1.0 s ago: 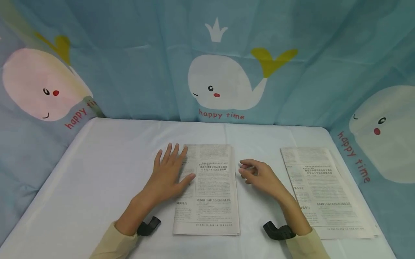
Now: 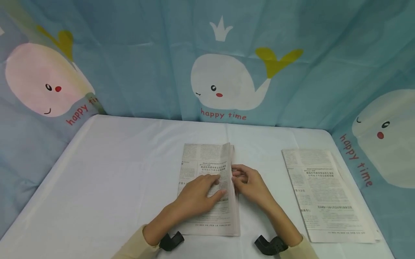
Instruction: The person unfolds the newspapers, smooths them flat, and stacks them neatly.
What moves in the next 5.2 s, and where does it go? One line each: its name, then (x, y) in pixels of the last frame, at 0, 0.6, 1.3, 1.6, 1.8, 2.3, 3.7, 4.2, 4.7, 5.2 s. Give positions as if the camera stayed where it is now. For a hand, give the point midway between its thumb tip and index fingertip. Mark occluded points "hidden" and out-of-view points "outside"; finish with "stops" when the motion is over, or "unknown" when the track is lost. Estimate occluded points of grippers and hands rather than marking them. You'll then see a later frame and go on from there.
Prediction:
folded Chinese newspaper: (207, 187) (208, 187) (209, 187) (210, 188) (207, 187) (201, 194) (202, 208) stops
left hand: (219, 186) (220, 184) (211, 189) (208, 188) (196, 184) (156, 192) (143, 200) (140, 198) (140, 201) (142, 202)
right hand: (228, 174) (221, 177) (218, 182) (223, 183) (227, 183) (239, 191) (259, 203) (258, 209) stops

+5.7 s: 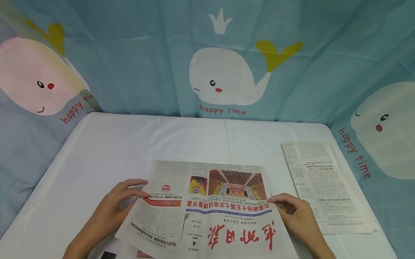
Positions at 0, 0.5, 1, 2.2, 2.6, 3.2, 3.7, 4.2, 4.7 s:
folded Chinese newspaper: (206, 207) (206, 208) (208, 211) (212, 181) (213, 178) (213, 178) stops
left hand: (142, 203) (143, 206) (139, 202) (152, 163) (156, 151) (158, 157) (157, 159) (156, 163) (158, 167)
right hand: (266, 205) (268, 202) (266, 209) (272, 164) (266, 155) (262, 153) (259, 155) stops

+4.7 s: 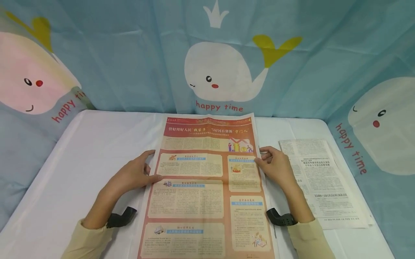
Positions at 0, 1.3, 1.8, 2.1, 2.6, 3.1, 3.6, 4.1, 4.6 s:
left hand: (154, 167) (153, 173) (152, 181) (153, 179) (158, 180) (165, 184) (168, 185) (166, 178) (159, 176)
right hand: (255, 155) (178, 178) (156, 184) (161, 180) (160, 176) (166, 171) (170, 175) (173, 171) (180, 164)

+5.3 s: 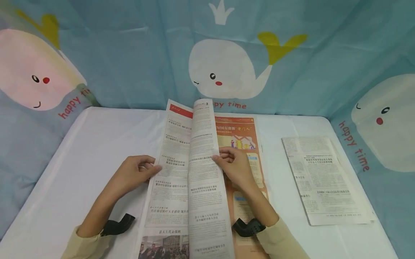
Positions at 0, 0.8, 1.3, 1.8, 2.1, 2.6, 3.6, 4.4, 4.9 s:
folded Chinese newspaper: (204, 178) (199, 179) (204, 180) (207, 179) (214, 182) (203, 182) stops
left hand: (155, 168) (130, 178) (107, 178) (92, 174) (89, 174) (76, 174) (77, 176) (76, 178) (77, 168)
right hand: (210, 155) (257, 150) (283, 149) (297, 153) (319, 158) (318, 163) (314, 169) (314, 170) (320, 170)

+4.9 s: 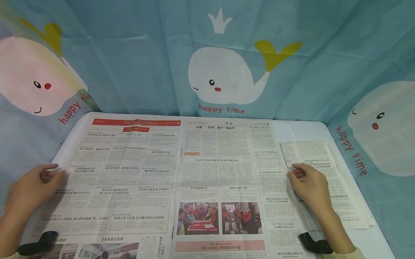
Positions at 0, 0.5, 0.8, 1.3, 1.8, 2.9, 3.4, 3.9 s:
folded Chinese newspaper: (326, 183) (326, 183) (325, 183) (328, 183) (320, 183) (268, 183) (242, 186) (233, 188)
left hand: (48, 170) (87, 152) (112, 147) (153, 147) (173, 159) (197, 175) (200, 175) (203, 178)
right hand: (290, 171) (291, 169) (292, 168) (296, 169) (293, 168) (242, 165) (218, 168) (204, 175)

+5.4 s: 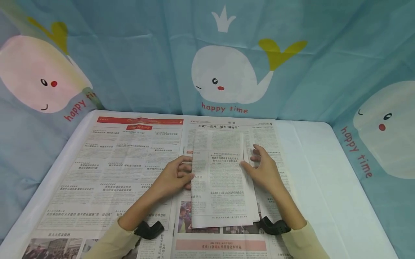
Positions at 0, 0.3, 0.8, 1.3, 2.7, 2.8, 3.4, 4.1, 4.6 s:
folded Chinese newspaper: (221, 178) (221, 177) (220, 183) (210, 197) (209, 203) (209, 202) (209, 209) (220, 221) (224, 223)
left hand: (190, 169) (189, 168) (197, 170) (208, 177) (197, 186) (190, 186) (157, 192) (157, 197) (158, 206)
right hand: (245, 153) (243, 155) (234, 164) (212, 174) (216, 183) (221, 183) (254, 193) (277, 206) (283, 210)

